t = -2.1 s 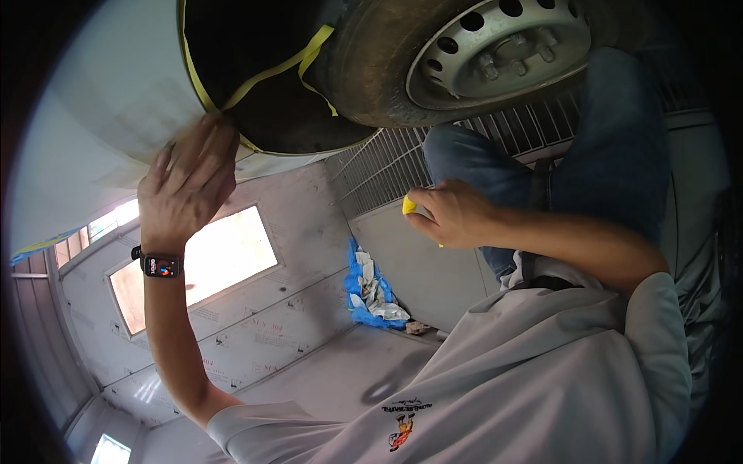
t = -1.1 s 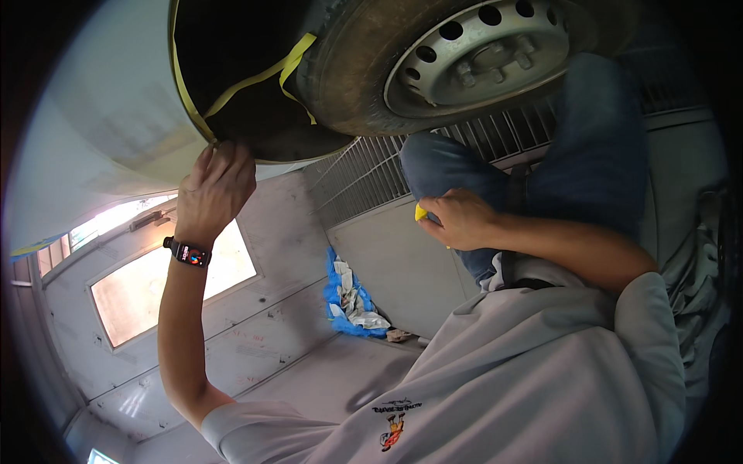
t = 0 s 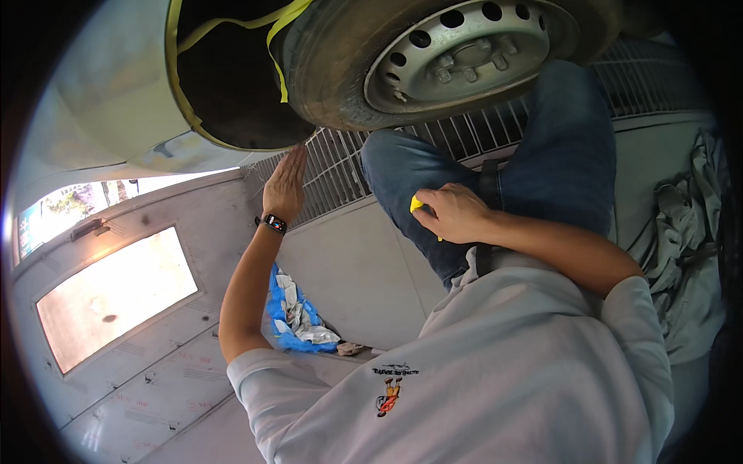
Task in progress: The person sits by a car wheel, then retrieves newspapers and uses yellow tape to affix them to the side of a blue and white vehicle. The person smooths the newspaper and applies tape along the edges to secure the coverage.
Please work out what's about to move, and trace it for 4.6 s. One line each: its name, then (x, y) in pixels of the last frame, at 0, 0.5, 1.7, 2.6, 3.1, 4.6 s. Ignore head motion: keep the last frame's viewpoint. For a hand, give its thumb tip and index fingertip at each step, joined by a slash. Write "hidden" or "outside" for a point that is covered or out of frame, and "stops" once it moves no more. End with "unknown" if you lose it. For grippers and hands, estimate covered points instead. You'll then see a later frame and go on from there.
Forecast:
yellow masking tape roll: (417, 205) (422, 206) (425, 210) (460, 204) (521, 312) (231, 360)
left hand: (296, 180)/(303, 151) (320, 165)/(317, 141) (337, 124)/(320, 122) (433, 254)/(421, 223) (454, 350)/(455, 335) (249, 283)/(252, 268)
right hand: (418, 215)/(426, 210) (421, 213)/(428, 209) (423, 217)/(436, 215) (474, 206)/(447, 201) (525, 316)/(523, 314) (219, 377)/(249, 360)

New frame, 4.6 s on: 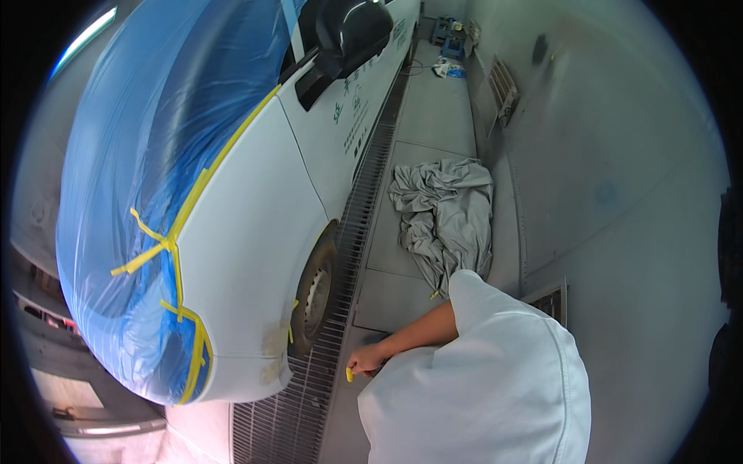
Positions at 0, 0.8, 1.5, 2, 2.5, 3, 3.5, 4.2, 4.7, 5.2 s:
yellow masking tape roll: (349, 374) (287, 443) outside (150, 395) (113, 344) (89, 323) (72, 294) hidden hidden (69, 268)
left hand: (334, 457)/(327, 460) outside outside outside (138, 418)/(139, 417) (108, 382)/(111, 385) (76, 338)/(77, 340) (86, 335)/(87, 336) (75, 314)/(76, 314) (65, 301)/(66, 302)
right hand: (351, 375)/(353, 377) (288, 445)/(294, 444) outside (148, 394)/(153, 396) (112, 343)/(113, 345) (87, 321)/(91, 323) (71, 301)/(73, 295) (81, 294)/(84, 292) (75, 281)/(77, 280) (69, 267)/(70, 268)

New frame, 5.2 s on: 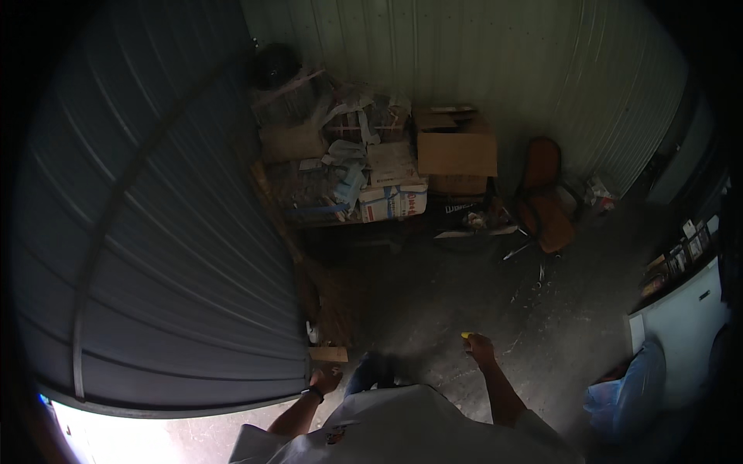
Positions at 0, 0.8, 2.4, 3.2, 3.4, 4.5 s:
yellow masking tape roll: (467, 336) hidden (429, 245) hidden hidden hidden
folded newspaper with blue photo: hidden hidden (322, 125) (355, 281) (376, 357) outside
stack of folded newspapers: hidden (322, 99) (316, 123) (333, 309) (360, 396) hidden
left hand: (344, 370)/(342, 364) (325, 109)/(306, 104) (297, 157)/(296, 141) (371, 331)/(360, 317) (380, 392)/(382, 380) unknown
right hand: (470, 338)/(468, 340) (444, 265)/(447, 274) (422, 248)/(428, 254) (368, 267)/(359, 270) (370, 334)/(363, 337) outside

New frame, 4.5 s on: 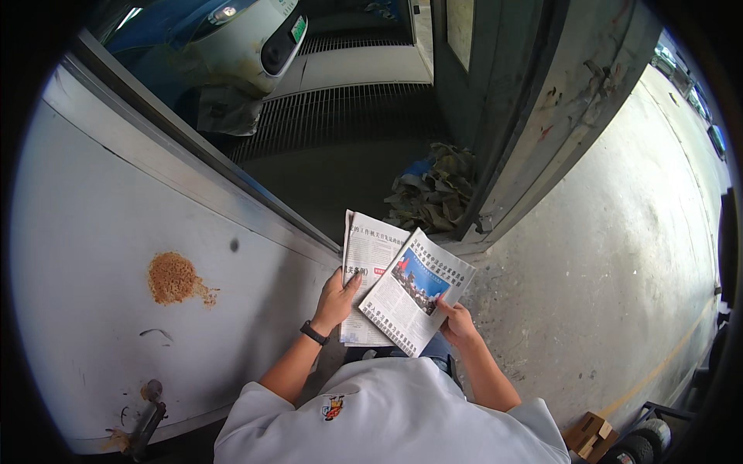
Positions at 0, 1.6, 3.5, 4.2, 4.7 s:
folded newspaper with blue photo: (418, 290) (370, 29) outside outside outside
stack of folded newspapers: (369, 269) (321, 126) outside outside outside
left hand: (359, 280)/(360, 273) (327, 129)/(328, 133) outside outside outside
right hand: (441, 302)/(432, 299) (373, 28)/(373, 31) outside outside outside

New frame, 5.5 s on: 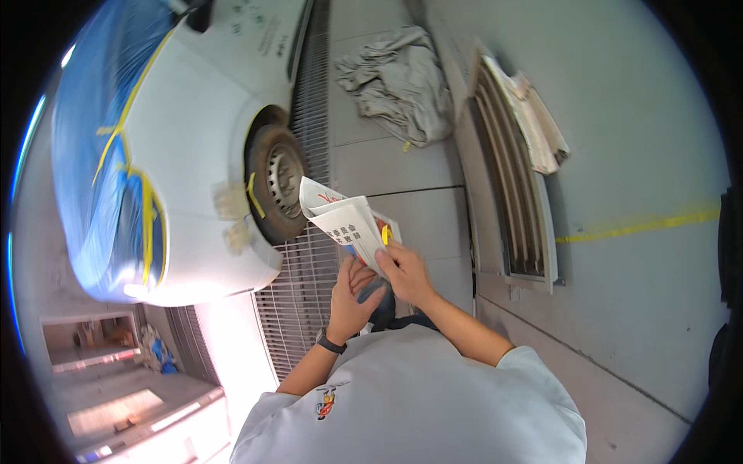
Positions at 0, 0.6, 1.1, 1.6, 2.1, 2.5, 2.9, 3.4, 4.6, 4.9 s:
yellow masking tape roll: (385, 234) (250, 400) (191, 407) (163, 408) (131, 363) (115, 334) (100, 306) hidden hidden hidden
folded newspaper with blue photo: (352, 230) (242, 396) (222, 435) (191, 428) (134, 375) (115, 336) (100, 307) (93, 246) (99, 154) (106, 138)
left hand: (381, 289)/(354, 251) (262, 412)/(252, 400) (239, 455)/(241, 452) (217, 450)/(221, 447) (157, 387)/(160, 387) (118, 339)/(121, 336) (105, 310)/(105, 306) (94, 254)/(94, 247) (96, 163)/(98, 157) (102, 148)/(103, 143)
right hand: (375, 257)/(373, 255) (246, 409)/(235, 397) (209, 417)/(206, 413) (169, 417)/(168, 414) (132, 367)/(131, 363) (115, 339)/(116, 338) (100, 310)/(102, 310) (93, 252)/(95, 248) (98, 162)/(100, 160) (103, 148)/(105, 145)

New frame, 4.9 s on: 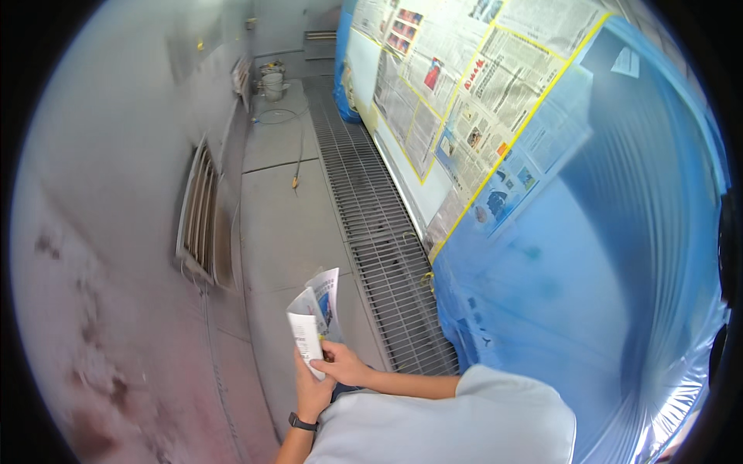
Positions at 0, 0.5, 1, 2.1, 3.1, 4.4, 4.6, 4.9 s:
yellow masking tape roll: hidden (299, 239) hidden (318, 197) (334, 209) stops
folded newspaper with blue photo: (313, 321) (270, 233) (338, 199) (311, 185) (326, 192) stops
left hand: (334, 369)/(302, 342) (303, 264)/(287, 241) (320, 230)/(324, 206) (306, 215)/(309, 192) (318, 216)/(321, 200) stops
right hand: (311, 366)/(305, 351) (287, 254)/(288, 251) (317, 221)/(327, 212) (300, 199)/(314, 193) (315, 208)/(327, 209) stops

